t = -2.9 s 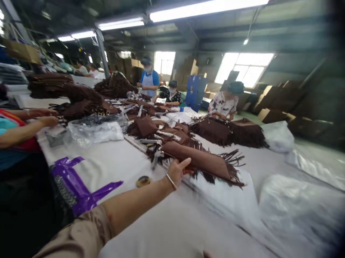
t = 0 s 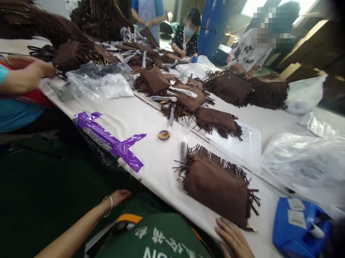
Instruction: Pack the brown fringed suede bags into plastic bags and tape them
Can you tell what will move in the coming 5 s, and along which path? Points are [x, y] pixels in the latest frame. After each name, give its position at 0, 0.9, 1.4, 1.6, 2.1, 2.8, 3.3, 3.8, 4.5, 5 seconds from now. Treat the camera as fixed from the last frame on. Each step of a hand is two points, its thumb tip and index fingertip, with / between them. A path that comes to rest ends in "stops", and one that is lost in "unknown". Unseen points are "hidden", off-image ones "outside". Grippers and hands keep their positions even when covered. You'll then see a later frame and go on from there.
brown fringed suede bag: [217, 189] [223, 179] [219, 184] [218, 186] [219, 188] [219, 191] [216, 187] [218, 188] [215, 187] [217, 190]
left hand: [136, 194]/[131, 199] [199, 187]/[201, 180] [171, 173]/[173, 162] [172, 183]/[172, 171] [174, 167]/[181, 163] [191, 211]/[188, 213] [183, 201]/[183, 200] [190, 174]/[198, 179] [192, 164]/[196, 166] [201, 174]/[204, 168]
right hand: [222, 243]/[216, 229] [220, 188]/[215, 176] [209, 195]/[203, 182] [202, 194]/[203, 180] [192, 191]/[190, 175] [190, 195]/[193, 179] [194, 202]/[192, 183] [204, 196]/[198, 180] [200, 200]/[194, 182] [197, 200]/[190, 186]

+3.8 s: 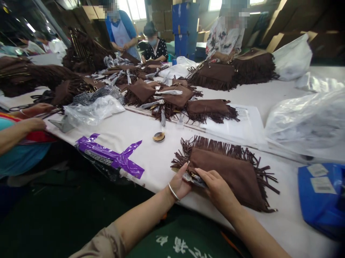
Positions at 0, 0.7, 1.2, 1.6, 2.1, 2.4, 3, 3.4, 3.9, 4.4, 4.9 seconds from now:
brown fringed suede bag: [224, 174] [221, 174] [224, 177] [221, 173] [215, 172] [220, 173] [218, 177] [218, 177] [215, 182] [214, 178] [217, 181]
left hand: [188, 166]/[196, 169] [188, 156]/[193, 157] [198, 163]/[201, 156] [223, 188]/[226, 167] [240, 199]/[257, 193] [242, 198]/[265, 193] [255, 222]/[267, 221] [203, 160]/[206, 161] [195, 141]/[198, 151] [214, 135]/[215, 147] [220, 172]/[229, 167]
right hand: [207, 185]/[196, 170] [204, 190]/[192, 172] [201, 191]/[190, 178] [230, 207]/[221, 193] [295, 228]/[264, 215] [307, 207]/[260, 184] [283, 185]/[266, 167] [240, 196]/[235, 178] [256, 162]/[244, 165] [239, 145]/[230, 149] [234, 175]/[224, 161]

